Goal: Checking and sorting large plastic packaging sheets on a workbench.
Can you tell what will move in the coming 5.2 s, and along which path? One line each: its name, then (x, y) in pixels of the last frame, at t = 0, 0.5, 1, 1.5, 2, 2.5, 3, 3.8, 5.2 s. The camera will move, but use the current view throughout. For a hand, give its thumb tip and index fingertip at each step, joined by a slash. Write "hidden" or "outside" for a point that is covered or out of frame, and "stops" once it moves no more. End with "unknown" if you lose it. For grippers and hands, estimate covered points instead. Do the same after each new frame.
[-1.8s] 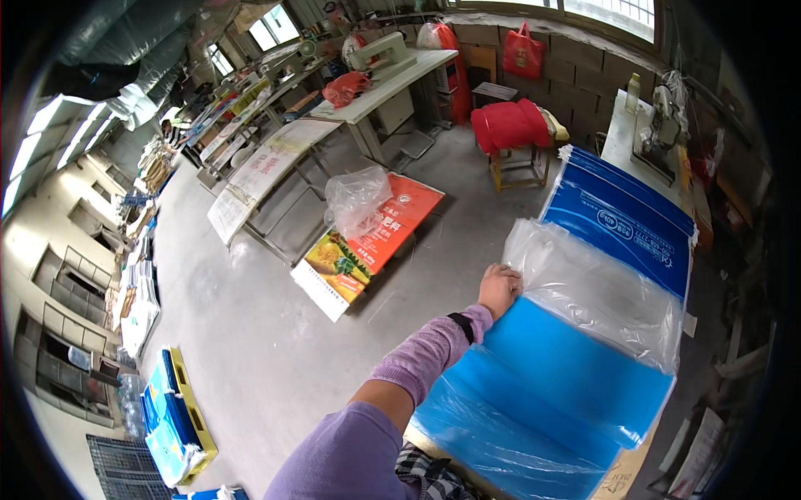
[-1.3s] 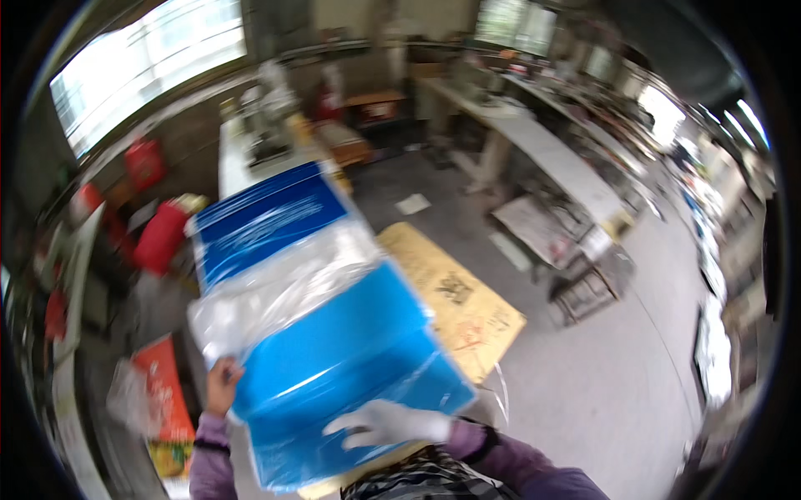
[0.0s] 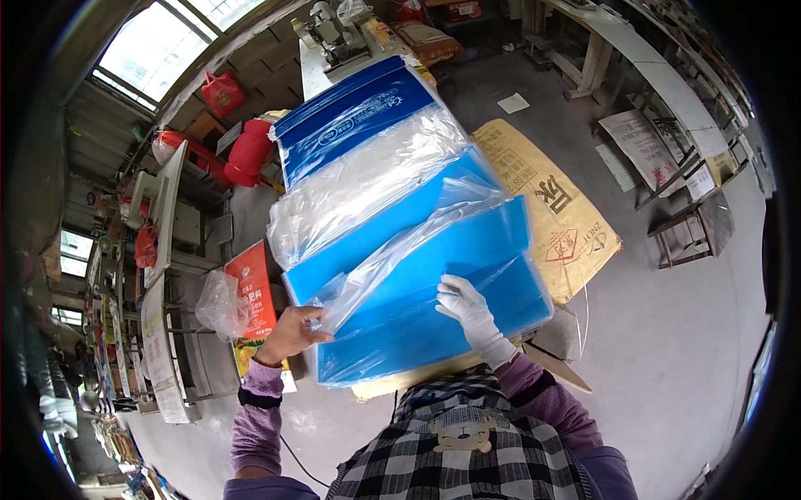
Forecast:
blue plastic bag with clear liner: (407, 256) (395, 252) (388, 238) (378, 262) (446, 273) (477, 322) (477, 327) (485, 312) hidden
bunch of blue plastic sheets: (432, 335) (432, 335) (432, 335) (432, 335) (432, 335) (432, 335) (432, 335) (432, 335) (441, 300)
left hand: (334, 340)/(331, 315) (369, 330)/(371, 325) (332, 279)/(329, 255) (266, 230)/(272, 234) (302, 199)/(305, 198) (467, 366)/(476, 353) (482, 355)/(462, 351) (448, 334)/(437, 323) (431, 332)/(441, 326)
right hand: (447, 295)/(444, 279) (360, 301)/(355, 299) (365, 288)/(368, 279) (344, 296)/(343, 301) (376, 388)/(367, 363) (459, 395)/(463, 357) (471, 362)/(481, 340) (469, 343)/(473, 344) (553, 308)/(554, 306)

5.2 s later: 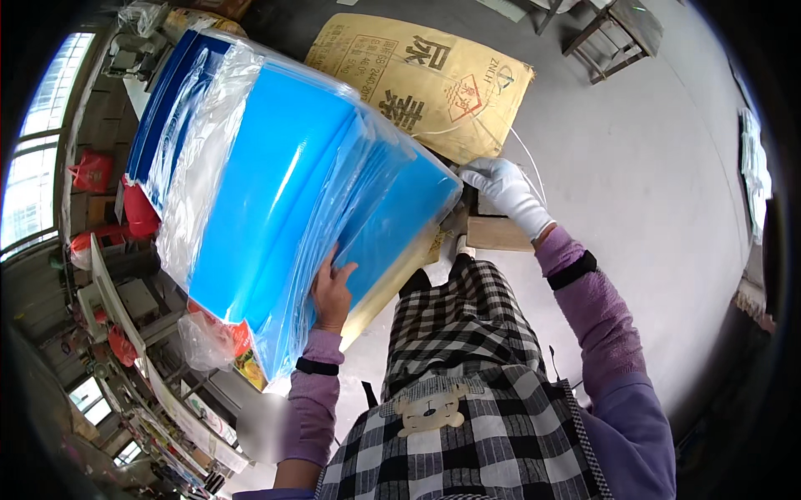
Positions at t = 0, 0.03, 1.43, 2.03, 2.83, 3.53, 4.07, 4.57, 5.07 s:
bunch of blue plastic sheets: (332, 231) (332, 232) (309, 222) (304, 227) (360, 244) (360, 230) (353, 223) (314, 215) (337, 231)
left hand: (340, 270)/(346, 260) (341, 273)/(349, 260) (314, 282)/(322, 257) (312, 287)/(315, 259) (375, 287)/(362, 273) (352, 297)/(340, 288) (345, 291)/(338, 285) (323, 292)/(319, 298) (338, 292)/(333, 301)
right hand: (462, 172)/(465, 168) (460, 175)/(464, 172) (408, 153)/(406, 146) (385, 190)/(376, 179) (386, 154)/(388, 157) (407, 154)/(407, 146) (402, 149)/(399, 139) (376, 133)/(371, 127) (449, 164)/(444, 157)

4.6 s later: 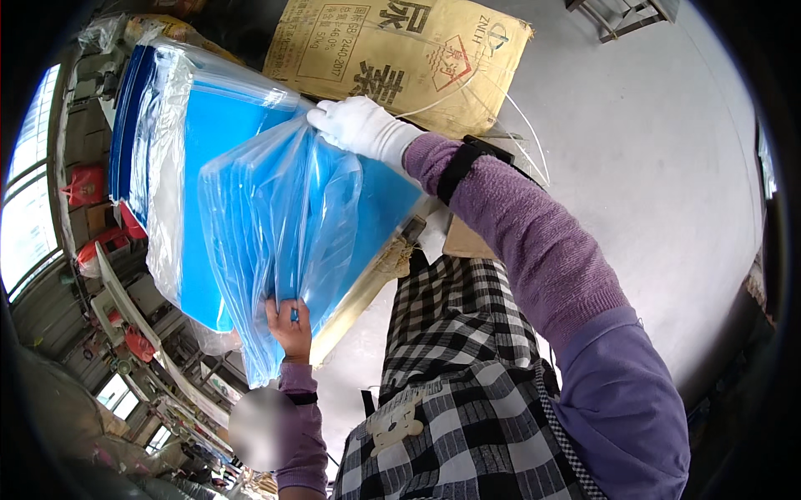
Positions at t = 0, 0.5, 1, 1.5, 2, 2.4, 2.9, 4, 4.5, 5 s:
bunch of blue plastic sheets: (282, 225) (311, 234) (328, 234) (317, 258) stops
blue plastic bag with clear liner: hidden hidden hidden hidden hidden hidden hidden (180, 207) (213, 297) (235, 333)
left hand: (299, 302)/(296, 309) (313, 303)/(309, 312) (342, 302)/(338, 293) (352, 326)/(335, 303) (354, 346)/(327, 329) (283, 359)/(278, 360) (269, 328)/(271, 328) (179, 271)/(179, 272) (255, 405)/(246, 385) (245, 329)/(221, 312)
right hand: (332, 133)/(326, 126) (411, 173)/(404, 167) (380, 225)/(372, 211) (427, 201)/(411, 171) (433, 185)/(432, 151) (462, 159)/(456, 131) (391, 226)/(363, 209) (310, 276)/(289, 267) (246, 310)/(235, 284) (268, 369)/(256, 371)

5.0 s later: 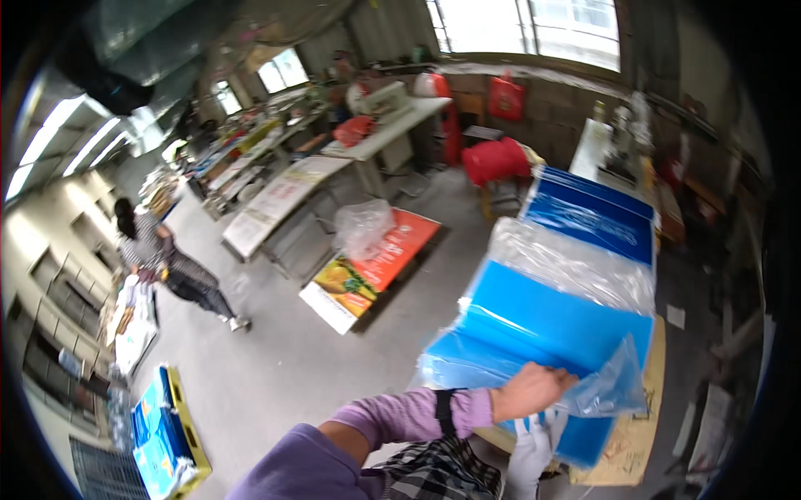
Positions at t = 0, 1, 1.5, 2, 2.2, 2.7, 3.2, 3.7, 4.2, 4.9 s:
blue plastic bag with clear liner: (569, 394) (548, 425) (553, 400) (550, 428) (557, 439) (564, 436) (570, 419) (569, 410) (562, 409) (563, 421)
left hand: (549, 387)/(567, 374) (554, 434)/(540, 422) (575, 334)/(557, 347) (547, 403)/(551, 390) (538, 448)/(582, 429) (599, 416)/(601, 418) (601, 427)/(615, 421) (598, 404)/(601, 400) (600, 401)/(599, 397) (604, 405)/(616, 401)
right hand: (546, 418)/(543, 408) (557, 442)/(560, 439) (551, 470)/(562, 467) (567, 446)/(600, 436) (572, 452)/(606, 447) (566, 463)/(595, 460) (622, 435)/(617, 431) (621, 431)/(628, 429) (602, 416)/(615, 407) (608, 425)/(611, 423)

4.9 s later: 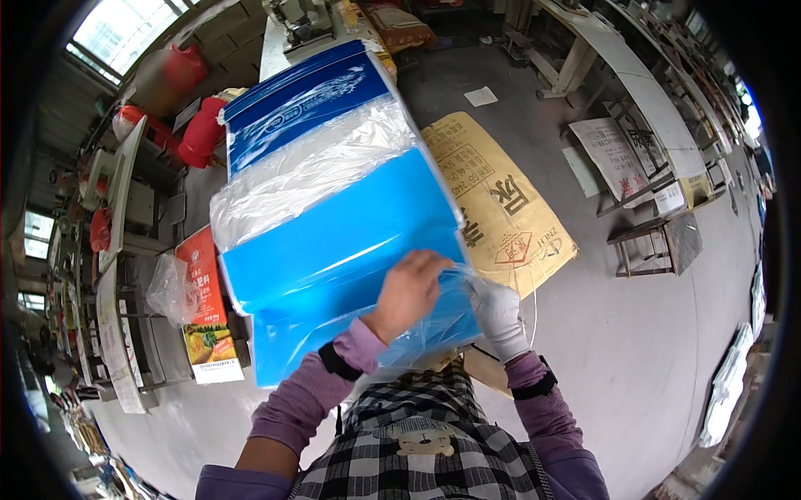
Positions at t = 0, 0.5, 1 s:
blue plastic bag with clear liner: (407, 331) (370, 334) (344, 346)
left hand: (436, 283)/(447, 270) (317, 367)/(301, 352) (265, 366)/(241, 367)
right hand: (466, 288)/(470, 282) (484, 274)/(481, 266) (497, 275)/(496, 265)

